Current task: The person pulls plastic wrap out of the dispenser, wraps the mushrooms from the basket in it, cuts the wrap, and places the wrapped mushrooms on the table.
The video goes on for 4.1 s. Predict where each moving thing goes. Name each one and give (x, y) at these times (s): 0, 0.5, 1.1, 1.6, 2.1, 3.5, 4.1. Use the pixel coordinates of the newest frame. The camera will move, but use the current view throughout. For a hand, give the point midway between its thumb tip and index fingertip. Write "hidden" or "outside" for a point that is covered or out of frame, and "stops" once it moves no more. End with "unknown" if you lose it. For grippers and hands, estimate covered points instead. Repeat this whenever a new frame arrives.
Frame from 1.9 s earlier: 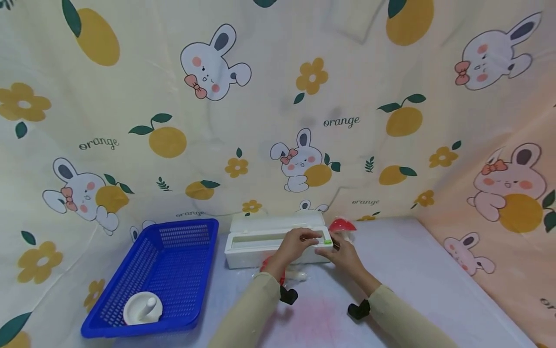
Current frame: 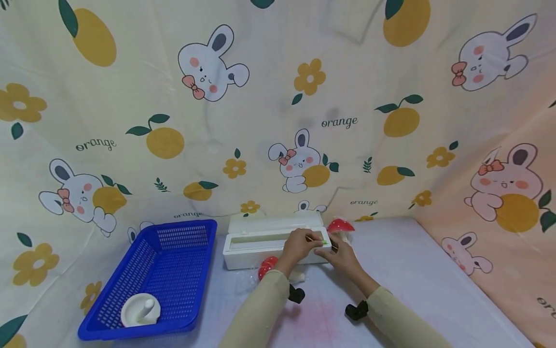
green slide cutter: (324, 243) (316, 242) (313, 244) (289, 244) (277, 245) (235, 249) (226, 249)
left hand: (326, 243) (319, 243) (315, 243) (292, 244) (280, 246) (239, 250) (229, 250)

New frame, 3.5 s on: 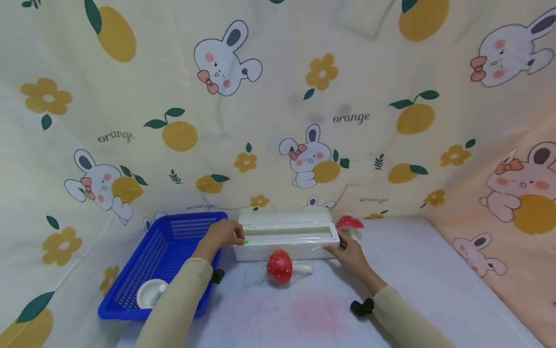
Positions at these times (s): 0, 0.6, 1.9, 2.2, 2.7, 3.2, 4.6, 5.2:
left hand: (249, 243) (239, 242) (254, 246) (255, 246) (264, 253) (272, 267) (275, 266) (275, 264)
right hand: (333, 236) (333, 236) (329, 240) (328, 243) (326, 253) (320, 270) (305, 271) (305, 271)

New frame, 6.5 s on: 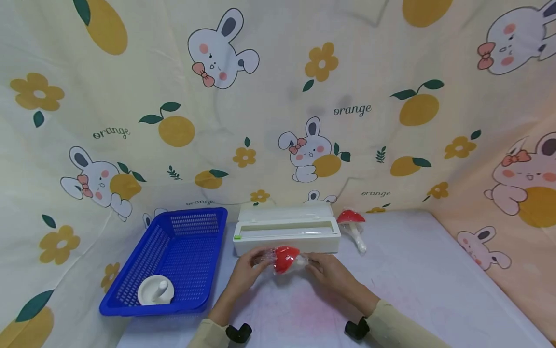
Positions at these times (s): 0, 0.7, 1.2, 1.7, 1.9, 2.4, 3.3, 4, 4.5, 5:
red-capped toy mushroom: (289, 260) (287, 260) (288, 256) (287, 258) (285, 260) (283, 258) (283, 258) (283, 255) (288, 263) (300, 265)
clear plastic wrap sheet: (289, 260) (289, 260) (289, 257) (288, 259) (287, 261) (285, 259) (284, 259) (284, 256) (289, 264) (301, 266)
right hand: (308, 262) (305, 264) (306, 260) (304, 261) (304, 263) (307, 261) (306, 262) (305, 263) (309, 274) (324, 271)

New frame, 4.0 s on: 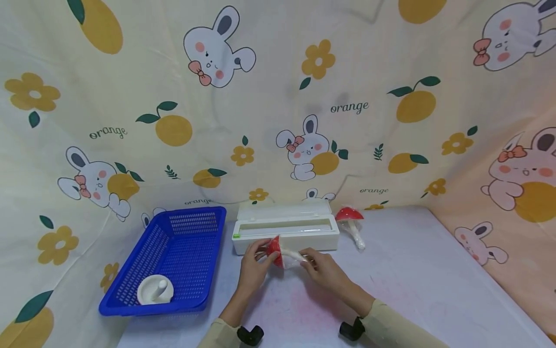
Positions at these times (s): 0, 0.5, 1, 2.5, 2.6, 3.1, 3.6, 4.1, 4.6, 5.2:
red-capped toy mushroom: (281, 253) (286, 260) (299, 263) (365, 219) (370, 217) (379, 217) (380, 220) (384, 221) (394, 225) (394, 225)
clear plastic wrap sheet: (283, 254) (287, 261) (300, 264) (366, 220) (370, 218) (379, 218) (380, 221) (384, 222) (394, 226) (394, 226)
left hand: (280, 246) (284, 251) (286, 255) (250, 233) (250, 233) (250, 232) (250, 228) stops
right hand: (304, 261) (308, 272) (322, 268) (384, 233) (387, 232) (392, 232) (394, 235) (392, 224) (337, 222) (325, 226)

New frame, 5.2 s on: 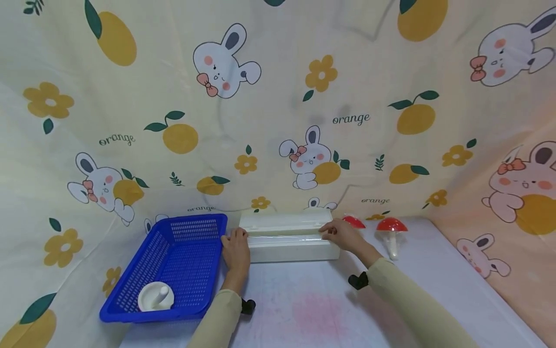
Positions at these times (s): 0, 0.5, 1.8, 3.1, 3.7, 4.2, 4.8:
clear plastic wrap sheet: (287, 238) (286, 237) (287, 233) (286, 221) (284, 215) stops
left hand: (251, 234) (251, 234) (252, 225) (245, 207) (242, 197) (241, 192) (237, 201)
right hand: (326, 234) (326, 236) (330, 221) (332, 198) (333, 187) (335, 182) (337, 190)

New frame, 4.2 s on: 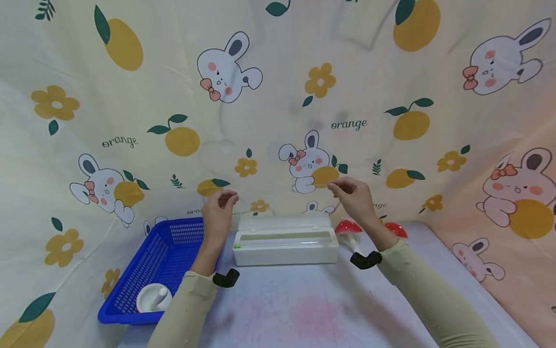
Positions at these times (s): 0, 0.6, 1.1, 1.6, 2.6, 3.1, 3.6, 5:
clear plastic wrap sheet: (284, 215) (283, 218) (284, 228) (287, 246) (289, 284) (289, 290) (289, 292) (288, 294)
left hand: (241, 194) (237, 203) (236, 225) (238, 254) (249, 314) (251, 322) (249, 322) (203, 289)
right hand: (333, 185) (336, 192) (340, 217) (346, 249) (346, 307) (343, 316) (340, 322) (337, 316)

